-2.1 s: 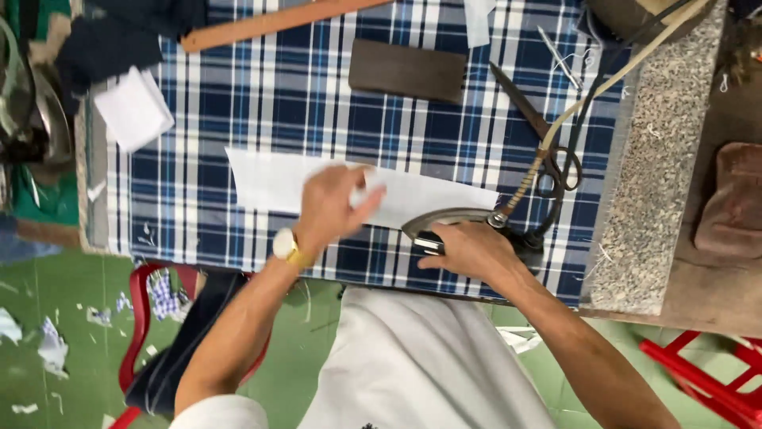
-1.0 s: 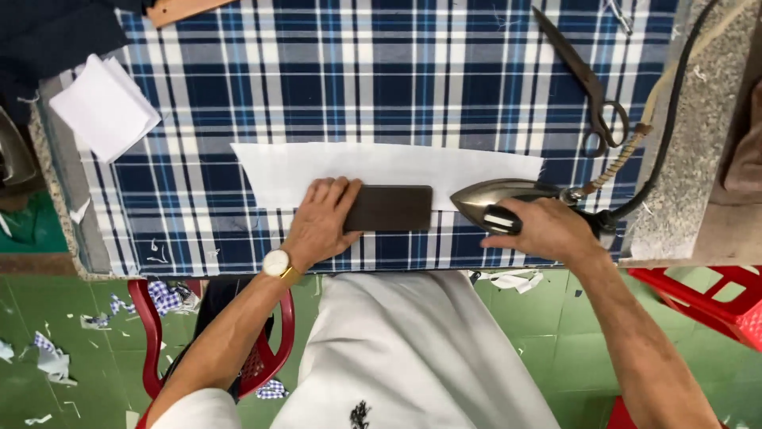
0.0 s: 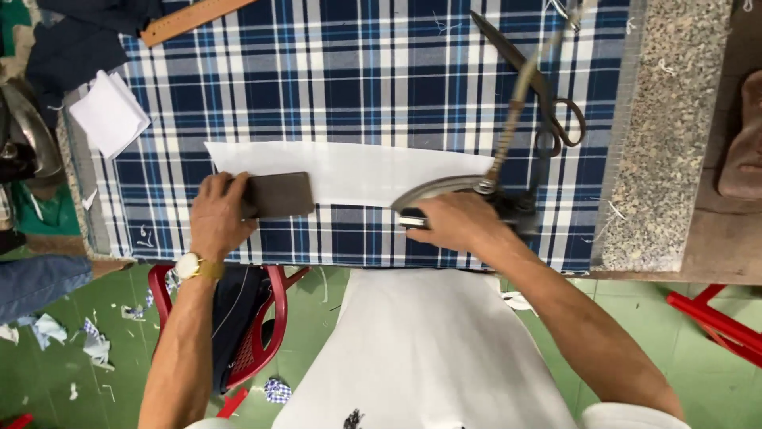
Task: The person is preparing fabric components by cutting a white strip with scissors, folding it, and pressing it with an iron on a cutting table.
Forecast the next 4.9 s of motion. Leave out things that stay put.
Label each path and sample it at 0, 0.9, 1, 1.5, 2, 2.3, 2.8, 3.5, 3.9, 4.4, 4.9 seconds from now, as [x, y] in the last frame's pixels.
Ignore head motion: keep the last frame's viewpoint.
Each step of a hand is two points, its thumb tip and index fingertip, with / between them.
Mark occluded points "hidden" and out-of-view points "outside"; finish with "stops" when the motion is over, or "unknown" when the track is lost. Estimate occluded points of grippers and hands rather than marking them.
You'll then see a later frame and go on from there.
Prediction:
steam iron with black handle: [464, 205] [678, 246] [701, 238] outside outside outside stops
dark rectangular pressing block: [272, 195] [455, 210] [459, 210] [460, 207] [456, 209] [453, 175] [398, 25] stops
large tailor's scissors: [533, 81] [533, 81] [533, 81] [533, 81] [533, 81] [533, 81] [536, 83] [403, 227] [305, 276] [274, 284] [213, 259]
left hand: [255, 224]/[249, 175] [425, 217]/[442, 183] [425, 214]/[442, 183] [435, 211]/[444, 182] [429, 217]/[444, 181] [426, 199]/[439, 151] [394, 172]/[389, 139] [223, 231]/[214, 220] [222, 235]/[215, 223] [220, 238]/[216, 226] [209, 187]/[219, 194]
right hand: [403, 233]/[421, 225] [657, 213]/[673, 223] [694, 195]/[728, 237] outside outside [588, 141]/[592, 122] [543, 143]/[548, 109] [427, 264]/[411, 243] [314, 299]/[313, 285] [280, 312]/[288, 304] [203, 286]/[218, 276]

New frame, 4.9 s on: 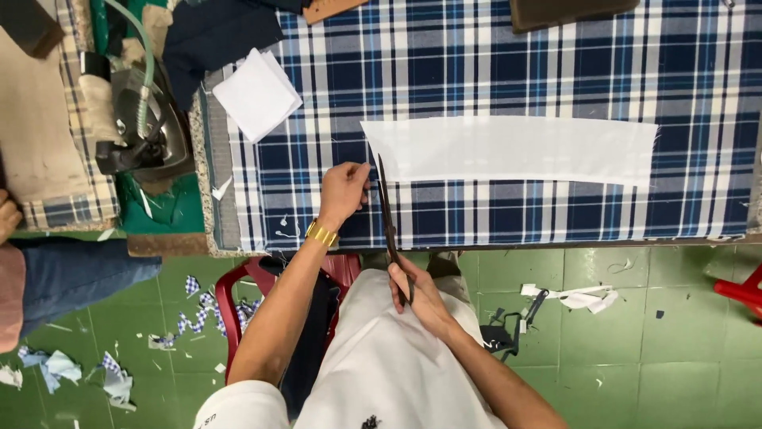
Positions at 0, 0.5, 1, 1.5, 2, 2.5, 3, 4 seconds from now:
large tailor's scissors: [391, 236] [383, 220] [382, 213] [382, 195] [559, 270] [654, 271] [737, 174] [722, 113]
white fabric strip: [512, 148] [516, 148] [511, 147] [514, 147] [516, 148] [525, 150] [505, 154] [604, 149]
left hand: [366, 166]/[370, 174] [372, 150]/[374, 157] [370, 150]/[372, 155] [371, 151]/[372, 155] [345, 296]/[321, 302] [506, 170]/[501, 145] [401, 168]/[382, 174] [611, 153]/[593, 158]
right hand: [390, 262]/[384, 257] [379, 248]/[379, 239] [376, 246]/[376, 239] [373, 222]/[373, 215] [545, 316]/[544, 284] [652, 312]/[628, 291] [708, 215]/[713, 207] [688, 155]/[724, 136]

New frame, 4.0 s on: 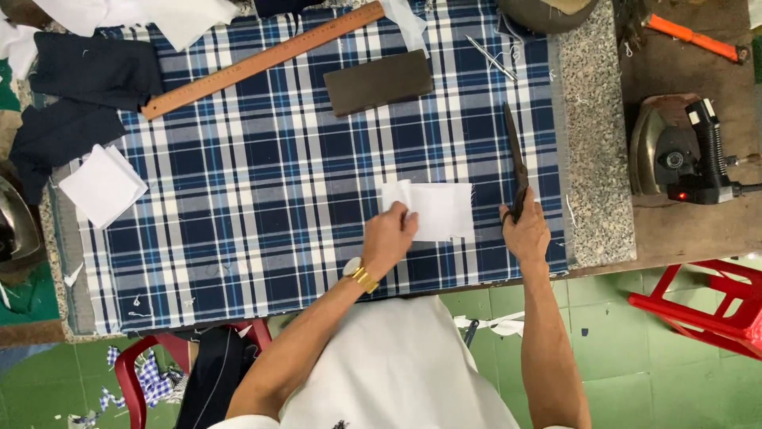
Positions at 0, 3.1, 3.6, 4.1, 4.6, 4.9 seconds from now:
large tailor's scissors: [520, 173] [521, 148] [500, 96] [506, 103] stops
white fabric strip: [426, 211] [100, 190] stops
white fabric strip: hidden [117, 102] [312, 199] [319, 198] [323, 203] [335, 160]
left hand: [420, 218]/[411, 222] [216, 155]/[214, 152] [451, 251]/[456, 253] [243, 177]/[240, 150] [229, 176]/[230, 166] [215, 180]/[214, 183]
right hand: [504, 208]/[530, 190] [508, 177]/[517, 168] [505, 140]/[513, 113] [432, 195]/[431, 177] [429, 199]/[426, 192] [482, 168]/[463, 155]

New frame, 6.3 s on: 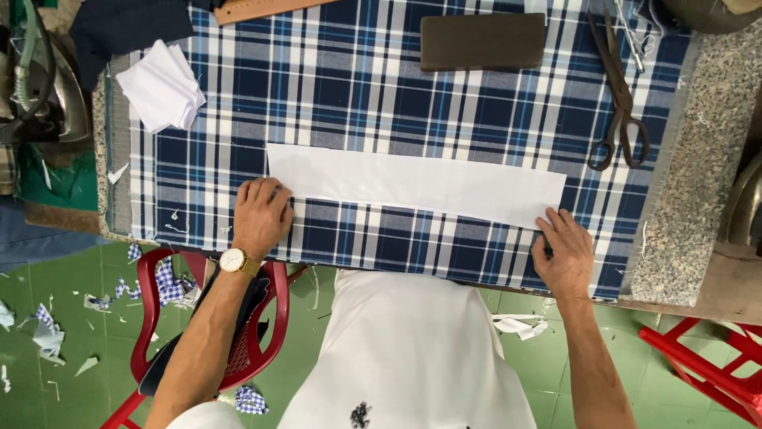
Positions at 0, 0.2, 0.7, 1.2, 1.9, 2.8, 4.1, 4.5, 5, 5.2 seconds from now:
steam iron with black handle: [744, 209] [744, 209] [744, 209] [744, 209] [744, 209] [744, 209] [732, 261] [520, 240] [404, 204] [353, 191]
white fabric strip: [414, 182] [417, 184] [434, 183] [433, 187] [438, 225] [443, 223] [428, 231] [414, 227] [351, 211] [327, 215]
left hand: [288, 197]/[288, 192] [310, 185]/[299, 163] [364, 178]/[348, 140] [300, 163]/[303, 150] [301, 222]/[305, 218] [356, 201]/[334, 172] [371, 199]/[351, 168] [353, 200]/[333, 170] [328, 219]/[304, 176] [314, 213]/[296, 175]
right hand: [540, 232]/[538, 220] [514, 222]/[522, 202] [517, 209]/[543, 177] [538, 194]/[545, 181] [562, 251]/[556, 247] [510, 235]/[534, 204] [739, 234]/outside [480, 240]/[506, 222] [355, 213]/[380, 199] [307, 206]/[331, 190]

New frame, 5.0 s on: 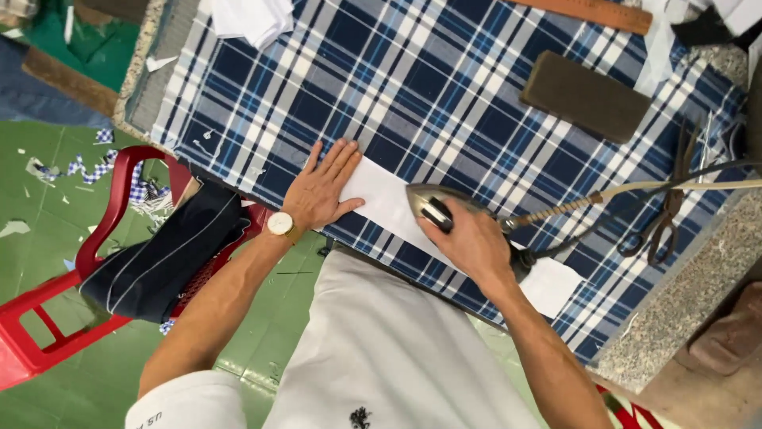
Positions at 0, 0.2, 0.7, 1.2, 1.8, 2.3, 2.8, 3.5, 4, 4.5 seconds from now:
steam iron with black handle: [464, 229] [411, 187] [328, 154] [488, 259] [585, 305] [421, 203] [368, 201] [578, 299] [548, 285] [449, 240]
dark rectangular pressing block: [585, 97] [585, 97] [585, 97] [585, 97] [585, 97] [585, 97] [585, 97] [554, 130] [414, 190] [344, 150]
white fabric strip: [411, 214] [387, 209] [399, 233] [427, 230] [460, 248] [472, 247] stops
left hand: [369, 204]/[362, 153] [359, 194]/[356, 149] [237, 173]/[204, 141] [372, 205]/[369, 162] [365, 210]/[362, 162] [255, 145]/[255, 168] [425, 94]/[426, 45] [526, 169]/[543, 110] [407, 222]/[418, 185] [348, 191]/[345, 144]
right hand: [419, 221]/[440, 213] [373, 194]/[395, 184] [283, 157]/[311, 147] [435, 235]/[451, 235] [559, 288]/[575, 288] [364, 191]/[382, 191] [317, 186]/[333, 189] [578, 264]/[580, 284] [522, 260]/[530, 265] [415, 226]/[426, 227]

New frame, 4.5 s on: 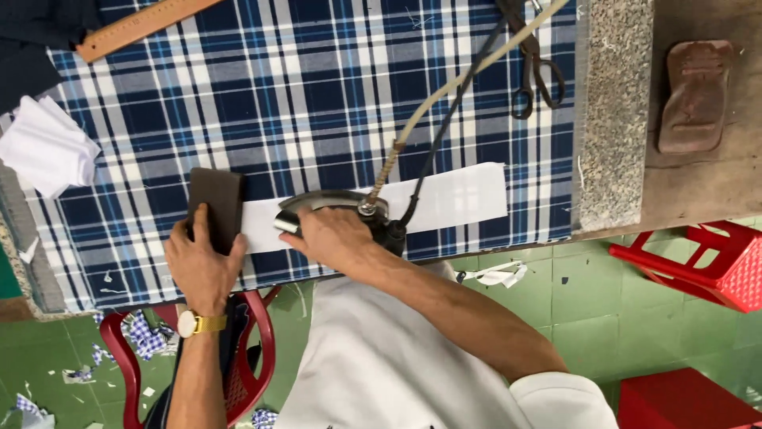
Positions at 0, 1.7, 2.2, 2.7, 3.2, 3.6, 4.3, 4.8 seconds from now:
steam iron with black handle: [339, 222] [741, 111] [696, 107] stops
dark rectangular pressing block: [214, 210] [440, 128] [393, 57] stops
white fabric strip: [399, 204] [399, 204] [393, 210] [373, 220] [336, 157] [329, 188] [349, 186] [401, 180]
left hand: [241, 240]/[202, 207] [434, 147]/[450, 125] [249, 223]/[240, 203] [234, 212]/[233, 209] [200, 215]/[199, 215] [201, 231]/[177, 229] [217, 213]/[213, 214] [362, 194]/[347, 190]
right hand: [284, 236]/[309, 226] outside [661, 102]/[657, 95] [494, 173]/[487, 162] [508, 155]/[504, 155] [487, 198]/[487, 186] [477, 191]/[483, 187] [478, 190]/[485, 182]

